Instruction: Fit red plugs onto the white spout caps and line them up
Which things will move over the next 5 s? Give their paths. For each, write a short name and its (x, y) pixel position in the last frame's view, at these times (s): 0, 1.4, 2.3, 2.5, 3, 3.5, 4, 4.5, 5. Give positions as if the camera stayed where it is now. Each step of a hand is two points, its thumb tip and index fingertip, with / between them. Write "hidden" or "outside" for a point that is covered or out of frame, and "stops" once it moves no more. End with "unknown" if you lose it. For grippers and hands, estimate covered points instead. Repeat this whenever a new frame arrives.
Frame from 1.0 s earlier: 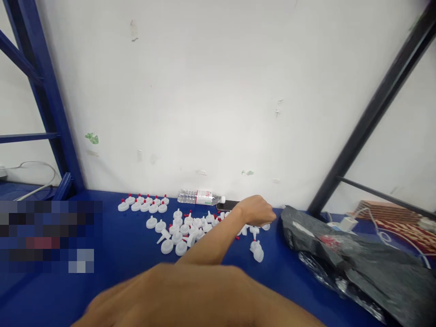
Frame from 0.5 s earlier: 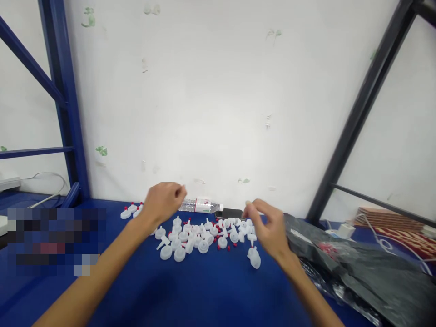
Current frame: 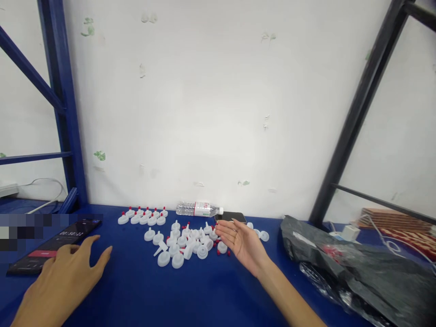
white spout cap: hidden (188, 288) (190, 293) (194, 296) (194, 296) (119, 247) (119, 230) (124, 229) (131, 228)
white spout cap: (149, 235) (149, 235) (149, 235) (149, 235) (149, 235) (149, 235) (149, 235) (147, 234) (205, 268)
small red plug: hidden (214, 249) (194, 283) (192, 286) (195, 284) hidden hidden hidden (130, 222)
right hand: (231, 218)/(220, 222) (209, 251)/(212, 258) (191, 293)/(188, 291) (190, 295)/(185, 291) (203, 282)/(198, 252) (205, 271)/(200, 275) (205, 273)/(199, 278) (206, 266)/(201, 272) (225, 240)/(222, 238)

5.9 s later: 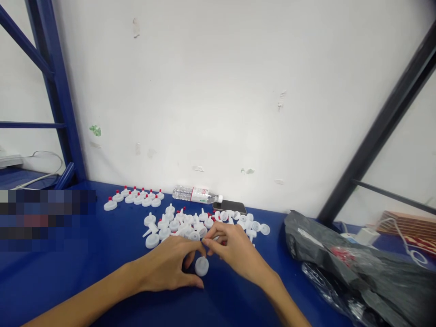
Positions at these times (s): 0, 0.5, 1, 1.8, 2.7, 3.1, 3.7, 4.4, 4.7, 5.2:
white spout cap: (202, 266) (201, 266) (200, 269) (121, 219) hidden hidden hidden hidden hidden hidden
white spout cap: (217, 235) (217, 235) (217, 235) (217, 235) (217, 236) (204, 261) stops
small red plug: (204, 240) (200, 258) (202, 259) hidden hidden hidden hidden hidden hidden hidden
left hand: (203, 291)/(204, 261) (203, 285)/(187, 269) (202, 263)/(205, 259) (126, 210)/(120, 215) (148, 193)/(148, 192) (159, 204)/(164, 202) (163, 207)/(167, 206) stops
right hand: (207, 240)/(204, 244) (202, 262)/(199, 262) (208, 273)/(216, 252) (219, 235)/(225, 242) (222, 230)/(219, 228) (216, 236)/(217, 239) (223, 242)/(221, 245) (220, 242)/(219, 243) (222, 250)/(221, 254) (221, 254)/(215, 255)

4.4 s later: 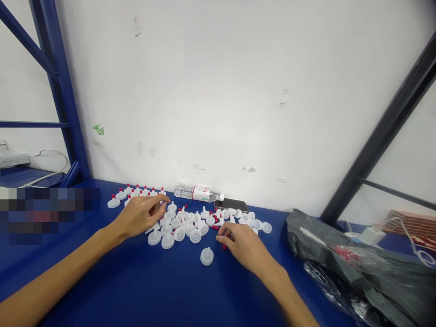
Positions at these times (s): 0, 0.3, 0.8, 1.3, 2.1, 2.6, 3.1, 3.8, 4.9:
white spout cap: (206, 256) (206, 256) (206, 256) (206, 256) (206, 256) (206, 256) (206, 256) (167, 271) (134, 205)
small red plug: (224, 247) (219, 248) (216, 251) (208, 243) (202, 249) (200, 250) (134, 199) stops
left hand: (164, 205)/(168, 204) (165, 205)/(169, 205) (166, 206)/(170, 205) (167, 206)/(170, 206) (167, 207)/(171, 207) (168, 208)/(171, 207) (183, 223)/(189, 220) (170, 259)/(167, 269) (139, 198)/(134, 200)
right hand: (222, 240)/(221, 241) (223, 248)/(222, 252) (223, 252)/(216, 252) (213, 245)/(202, 234) (204, 250)/(198, 252) (203, 251)/(197, 253) (218, 221)/(215, 231) (218, 225)/(218, 236) (216, 230)/(216, 241)

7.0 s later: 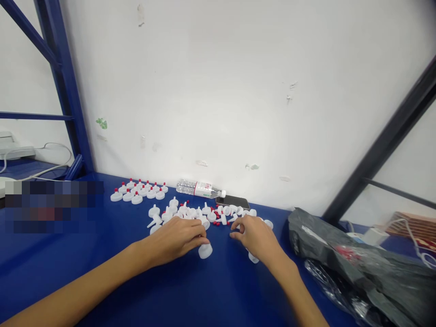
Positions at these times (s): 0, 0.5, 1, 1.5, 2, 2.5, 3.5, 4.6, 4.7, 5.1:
white spout cap: (205, 250) (203, 252) (208, 252) (208, 251) (206, 258) (125, 247) (150, 192) (150, 198) stops
white spout cap: (253, 258) (253, 258) (253, 258) (253, 258) (253, 258) (253, 258) (253, 258) (253, 258) (224, 253) (219, 251)
small red plug: hidden (228, 233) (209, 237) (209, 245) hidden hidden hidden (150, 192) stops
left hand: (208, 242)/(202, 245) (212, 264)/(207, 256) (214, 260)/(209, 248) (214, 261)/(206, 251) (214, 252)/(210, 253) (130, 237)/(124, 244) (153, 191)/(151, 188) (221, 275)/(235, 257) (223, 286)/(240, 262) (214, 257)/(223, 254)
right hand: (234, 231)/(233, 229) (231, 230)/(231, 234) (213, 235)/(209, 237) (208, 252)/(207, 250) (222, 228)/(222, 228) (220, 225)/(219, 228) (244, 215)/(247, 224) (257, 240)/(255, 241) (257, 241)/(255, 242) (251, 242)/(254, 247)

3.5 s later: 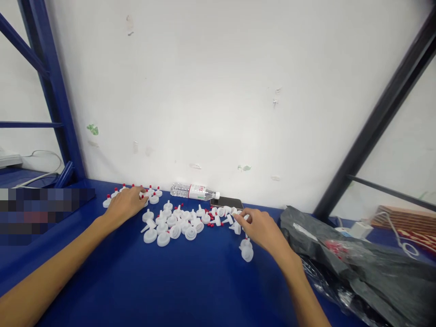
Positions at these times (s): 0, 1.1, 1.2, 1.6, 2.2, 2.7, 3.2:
white spout cap: (247, 253) (247, 253) (217, 253) (212, 252) (207, 246) (206, 249) (176, 197)
small red plug: hidden hidden hidden (240, 241) (209, 235) (204, 240) (177, 192)
left hand: (147, 196)/(145, 193) (213, 276)/(228, 256) (216, 286)/(232, 261) (208, 258)/(216, 255) (207, 253)/(206, 241) (208, 252)/(205, 240) (179, 201)/(176, 185)
right hand: (236, 216)/(240, 224) (250, 239)/(248, 241) (250, 240)/(248, 242) (245, 242)/(248, 247) (212, 233)/(211, 237) (206, 245)/(206, 238) (216, 215)/(215, 211)

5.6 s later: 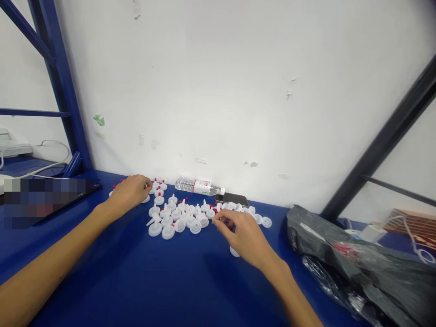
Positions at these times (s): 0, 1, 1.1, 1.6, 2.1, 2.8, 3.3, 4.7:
white spout cap: (234, 252) (234, 252) (234, 252) (237, 248) (229, 250) (213, 252) (213, 252) (172, 182)
small red plug: hidden hidden hidden hidden hidden (223, 224) (216, 244) hidden
left hand: (154, 187)/(153, 191) (180, 194)/(183, 193) (188, 205)/(192, 204) (222, 274)/(244, 255) (226, 277)/(246, 259) (213, 256)/(220, 225) (217, 257)/(218, 225) (174, 183)/(178, 175)
right hand: (217, 221)/(215, 227) (236, 217)/(233, 218) (235, 219)/(231, 217) (231, 222)/(229, 223) (237, 212)/(236, 214) (221, 228)/(219, 226) (215, 250)/(212, 248) (231, 215)/(227, 211)

